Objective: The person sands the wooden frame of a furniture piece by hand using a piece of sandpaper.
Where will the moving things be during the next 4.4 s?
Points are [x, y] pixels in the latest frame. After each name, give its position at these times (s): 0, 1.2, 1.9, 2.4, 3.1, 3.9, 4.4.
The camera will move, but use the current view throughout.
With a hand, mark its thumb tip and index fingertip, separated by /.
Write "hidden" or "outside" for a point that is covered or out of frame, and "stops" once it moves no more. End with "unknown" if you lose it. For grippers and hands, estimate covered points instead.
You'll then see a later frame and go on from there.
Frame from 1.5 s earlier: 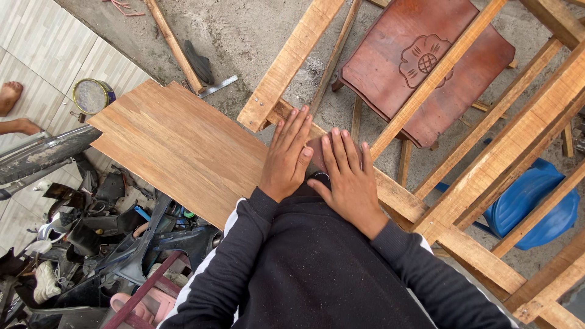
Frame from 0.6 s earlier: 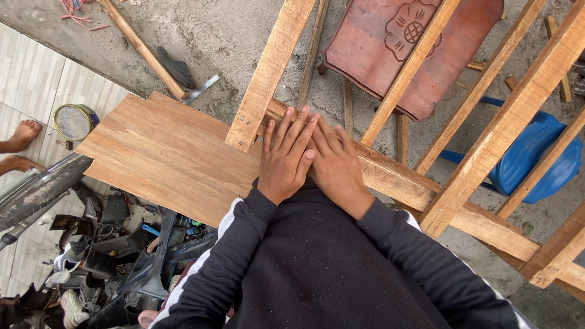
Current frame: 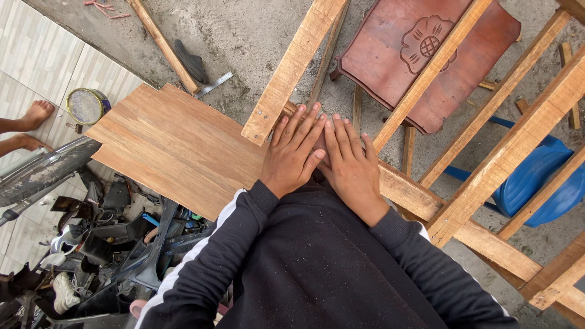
folded brown sandpaper with cream, green-printed backing: [322, 144] [330, 152] [360, 163] [386, 177] [360, 167] [383, 175] [384, 173]
left hand: [323, 150]/[322, 118] [322, 148]/[322, 114] [342, 155]/[340, 124] [349, 161]/[349, 131] [359, 178]/[358, 141] [365, 166]/[372, 134] [369, 165]/[375, 136]
right hand: [316, 162]/[327, 121] [322, 175]/[338, 135] [342, 183]/[369, 143] [363, 194]/[399, 159] [346, 188]/[367, 147] [358, 194]/[392, 157] [378, 177]/[389, 160]

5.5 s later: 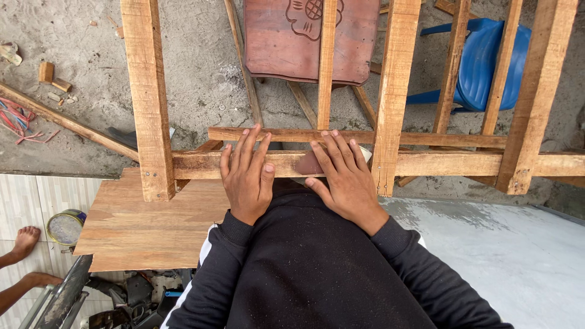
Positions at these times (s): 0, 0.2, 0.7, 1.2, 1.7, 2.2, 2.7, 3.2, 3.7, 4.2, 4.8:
folded brown sandpaper with cream, green-printed backing: [320, 161] [316, 158] [321, 161] [368, 166] [377, 159] [422, 156] [429, 152] [443, 149] [421, 155] [441, 149] [452, 151]
left hand: [269, 162]/[269, 135] [268, 161]/[269, 135] [272, 161]/[273, 137] [333, 174]/[335, 142] [363, 173]/[363, 137] [381, 159]/[373, 129] [405, 158]/[396, 129] [392, 157]/[389, 129] [368, 149]/[363, 138] [373, 149]/[368, 137] [372, 153]/[368, 132]
right hand: [308, 180]/[318, 142] [294, 177]/[310, 132] [308, 181]/[310, 143] [361, 181]/[367, 152] [367, 174]/[374, 146] [414, 177]/[422, 160] [402, 181]/[410, 148] [418, 171]/[426, 142] [401, 184]/[400, 160] [417, 172]/[425, 148] [424, 170]/[435, 146]

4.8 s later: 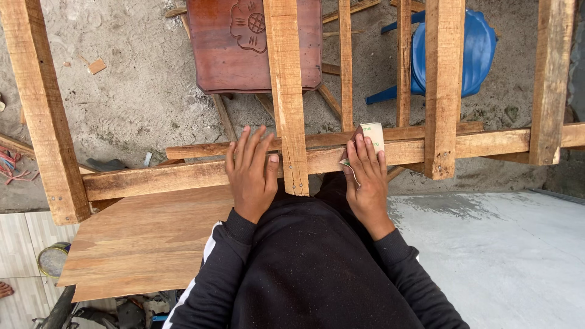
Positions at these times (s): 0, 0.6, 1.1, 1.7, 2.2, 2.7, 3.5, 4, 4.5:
folded brown sandpaper with cream, green-printed backing: [366, 144] [343, 146] [361, 144] [370, 141] [364, 145] [353, 144] [396, 158] [390, 152] [353, 142]
left hand: [273, 154]/[272, 134] [315, 166]/[317, 136] [312, 169]/[319, 138] [328, 169]/[328, 141] stops
right hand: [343, 166]/[347, 141] [327, 176]/[325, 151] [335, 170]/[342, 142] [351, 166]/[356, 140] [336, 169]/[341, 143] [339, 175]/[342, 149] [371, 178]/[376, 156] [353, 174]/[366, 152] [341, 172]/[345, 143]

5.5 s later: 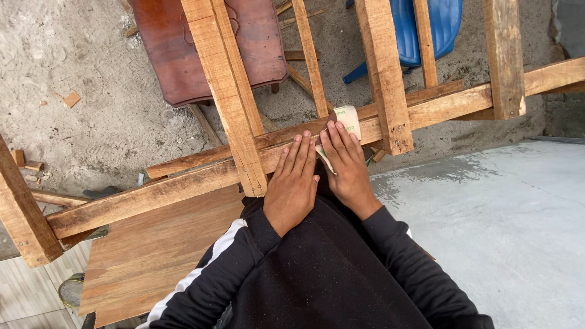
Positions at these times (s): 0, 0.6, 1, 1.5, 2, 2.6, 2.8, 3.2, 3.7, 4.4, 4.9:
folded brown sandpaper with cream, green-printed backing: [343, 128] [407, 105] [408, 105] [403, 118] [443, 93] [430, 99] [478, 82] [472, 84] [498, 83] [553, 62] [552, 63]
left hand: [318, 174]/[311, 140] [356, 161]/[350, 124] [377, 156]/[370, 120] [376, 148]/[378, 116] [380, 152]/[377, 115] [404, 146]/[396, 107] [426, 143]/[422, 107] [442, 135]/[434, 97] [463, 134]/[454, 93] [480, 134]/[494, 85] [480, 138]/[492, 90]
right hand: [327, 156]/[325, 129] [375, 141]/[382, 108] [380, 146]/[387, 112] [397, 159]/[388, 131] [425, 130]/[422, 104] [411, 134]/[413, 107] [441, 112]/[451, 83] [443, 123]/[451, 90] [490, 118]/[488, 90] [534, 93]/[531, 66] [535, 97]/[534, 73]

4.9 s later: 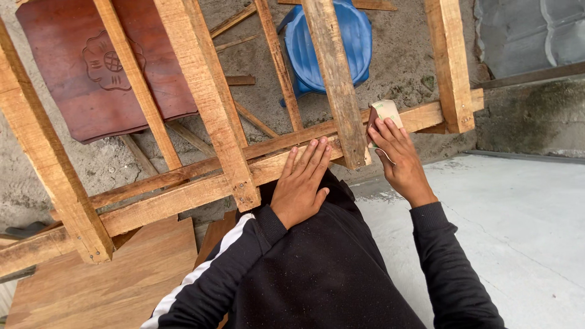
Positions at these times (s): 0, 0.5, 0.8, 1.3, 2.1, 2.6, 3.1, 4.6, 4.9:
folded brown sandpaper with cream, green-printed backing: [383, 119] [337, 137] [323, 139] [310, 139] [320, 143] [344, 136] [379, 116] [423, 101] [392, 110]
left hand: [329, 190]/[329, 146] [295, 172]/[286, 144] [298, 169]/[288, 144] [284, 182]/[281, 152] [295, 182]/[288, 150] [325, 169]/[320, 136] [373, 164]/[369, 128] [394, 135]/[390, 108] [382, 134]/[370, 103]
right hand: [376, 150]/[369, 128] [323, 171]/[320, 141] [311, 174]/[306, 145] [301, 174]/[296, 143] [317, 173]/[299, 150] [347, 171]/[329, 145] [376, 150]/[375, 122] [402, 135]/[404, 100] [380, 150]/[375, 115]

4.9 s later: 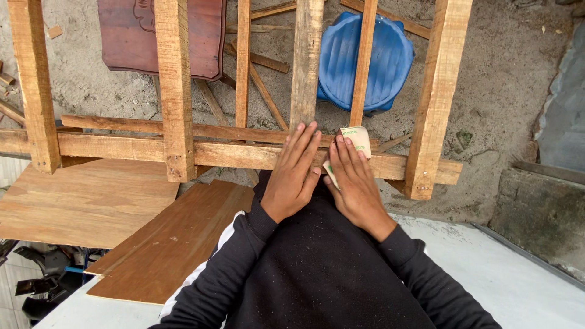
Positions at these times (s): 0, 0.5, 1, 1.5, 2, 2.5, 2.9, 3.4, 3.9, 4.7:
folded brown sandpaper with cream, green-printed backing: [351, 147] [337, 147] [276, 145] [256, 143] [257, 146] [245, 150] [243, 147] [248, 148] [234, 153] [224, 150]
left hand: [318, 165]/[318, 131] [294, 176]/[302, 143] [232, 166]/[238, 143] [213, 156]/[215, 136] [212, 156]/[216, 139] [215, 157]/[218, 138] [215, 157]/[219, 137] [222, 162]/[236, 140] [222, 158]/[222, 144] [193, 145]/[196, 124]
right hand: [325, 181]/[333, 145] [331, 161]/[336, 138] [250, 172]/[258, 141] [227, 164]/[240, 134] [232, 183]/[241, 142] [238, 180]/[244, 170] [235, 177]/[235, 162] [245, 173]/[237, 156] [240, 164]/[225, 129] [213, 172]/[217, 129]

